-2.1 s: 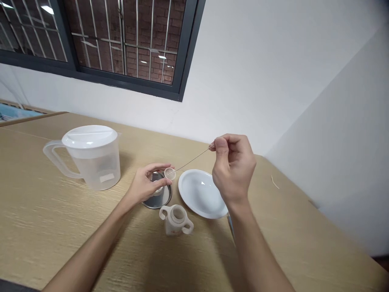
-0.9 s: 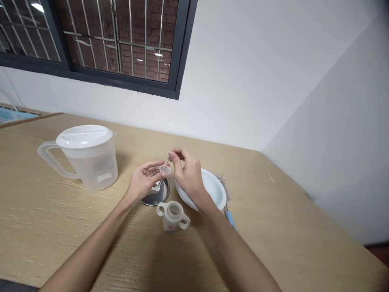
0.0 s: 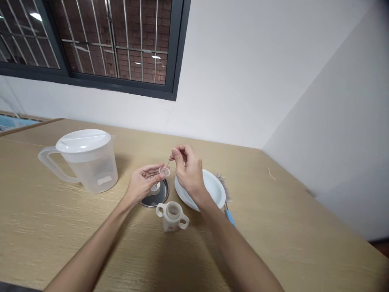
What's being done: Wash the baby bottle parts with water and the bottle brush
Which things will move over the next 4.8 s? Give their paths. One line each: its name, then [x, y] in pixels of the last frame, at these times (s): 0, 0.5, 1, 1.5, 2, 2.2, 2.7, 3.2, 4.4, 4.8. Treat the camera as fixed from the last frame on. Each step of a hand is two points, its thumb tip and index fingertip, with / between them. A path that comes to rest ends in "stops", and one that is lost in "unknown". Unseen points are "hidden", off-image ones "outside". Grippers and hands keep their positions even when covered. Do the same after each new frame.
thin wire straw brush: [169, 161] [168, 163] [167, 164] [172, 159] [177, 157] [191, 152] [179, 156] [178, 158] [160, 164] [169, 162]
right hand: [175, 149]/[173, 153] [172, 152]/[169, 157] [171, 152]/[167, 156] [183, 146]/[180, 149] [203, 136]/[200, 140] [226, 129]/[224, 133] [206, 136]/[203, 138] [200, 137]/[198, 140] [163, 158]/[161, 161] [176, 148]/[175, 152]

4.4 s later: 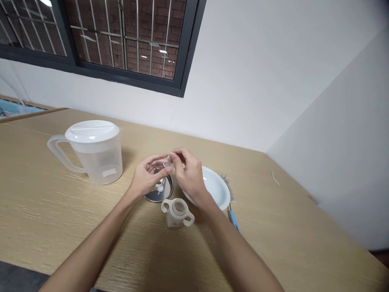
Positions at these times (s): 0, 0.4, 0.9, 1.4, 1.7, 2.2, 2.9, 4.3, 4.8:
thin wire straw brush: [170, 160] [179, 158] [190, 155] [200, 154] [196, 154] [174, 160] [177, 159] [196, 155] [178, 160]
left hand: [171, 169]/[168, 156] [176, 175]/[175, 162] [175, 178]/[175, 164] [176, 179]/[172, 159] [176, 179]/[173, 161] [173, 175]/[170, 160] stops
right hand: [173, 154]/[170, 157] [188, 144]/[186, 148] [217, 134]/[212, 138] [234, 130]/[229, 135] [224, 133]/[220, 137] [180, 150]/[177, 152] [184, 149]/[181, 152] [226, 133]/[222, 137] [185, 150]/[182, 151]

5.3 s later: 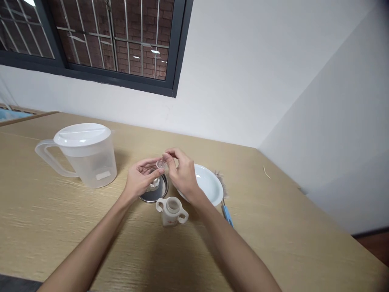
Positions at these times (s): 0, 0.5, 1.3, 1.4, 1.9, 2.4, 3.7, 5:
clear bottle nipple with weighted straw: [162, 165] [167, 171] [168, 174] [167, 173] [166, 172] [160, 166] [165, 173] [158, 167]
thin wire straw brush: [163, 159] [178, 157] [187, 155] [187, 155] [172, 159] [161, 160] [186, 154] hidden
left hand: [164, 170]/[160, 160] [170, 178]/[165, 169] [170, 182]/[167, 166] [170, 182]/[166, 166] [169, 178]/[164, 163] [163, 171]/[159, 160] [167, 182]/[163, 163] [163, 173]/[158, 159]
right hand: [167, 155]/[163, 157] [190, 139]/[188, 143] [209, 132]/[204, 137] [210, 132]/[205, 137] [179, 145]/[177, 148] [164, 157]/[161, 160] [212, 130]/[209, 134] [164, 157]/[161, 159]

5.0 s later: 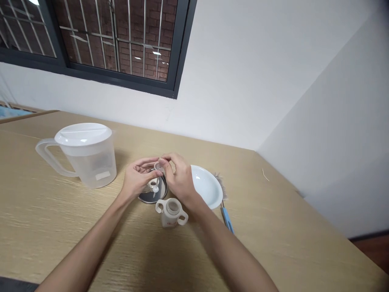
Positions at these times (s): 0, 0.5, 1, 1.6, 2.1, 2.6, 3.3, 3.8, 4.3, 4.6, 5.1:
clear bottle nipple with weighted straw: [159, 168] [166, 171] [165, 173] [165, 172] [165, 172] [162, 169] [161, 168] [164, 171] [165, 172] stops
thin wire straw brush: hidden [174, 158] [193, 151] [188, 154] [180, 157] [167, 159] [165, 162] [174, 160] [179, 158] [201, 153] [191, 158]
left hand: [164, 174]/[159, 160] [169, 179]/[166, 165] [168, 181]/[166, 167] [168, 181]/[165, 162] [169, 180]/[165, 163] [167, 175]/[161, 161] [162, 172]/[158, 160] [165, 178]/[159, 169] [167, 179]/[162, 170] [169, 183]/[165, 173] [169, 183]/[165, 166]
right hand: [165, 158]/[162, 160] [184, 146]/[181, 148] [225, 132]/[220, 134] [211, 136]/[208, 138] [198, 142]/[194, 144] [174, 150]/[172, 152] [167, 155]/[164, 158] [182, 146]/[177, 151] [192, 142]/[188, 145] [231, 129]/[225, 133] [217, 135]/[211, 139]

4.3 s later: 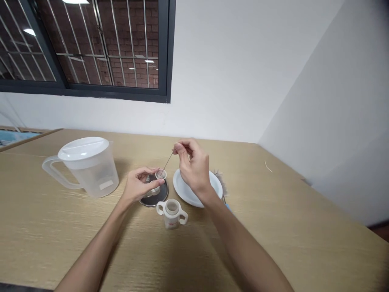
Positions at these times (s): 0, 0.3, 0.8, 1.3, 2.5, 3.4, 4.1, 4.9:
clear bottle nipple with weighted straw: [160, 175] [162, 178] [162, 177] [162, 174] [159, 175] [155, 182] [156, 179] [160, 178]
thin wire straw brush: [168, 161] [184, 153] [176, 159] [162, 165] [170, 160] [197, 146] [201, 145] [200, 142]
left hand: [163, 182]/[158, 174] [165, 185]/[161, 176] [164, 185]/[160, 169] [165, 181]/[159, 168] [162, 182]/[161, 169] [162, 177]/[158, 172] [160, 173]/[156, 172] [147, 166]/[147, 179]
right hand: [178, 145]/[175, 148] [206, 129]/[203, 133] [196, 135]/[192, 140] [166, 156]/[162, 158] [182, 143]/[180, 147] [234, 121]/[229, 125] [240, 120]/[234, 124] [233, 122]/[228, 125]

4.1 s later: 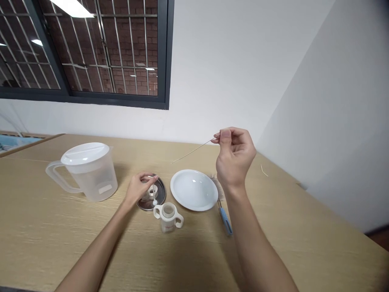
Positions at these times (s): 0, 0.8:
left hand: [158, 177]/[154, 177] [145, 171]/[145, 183]

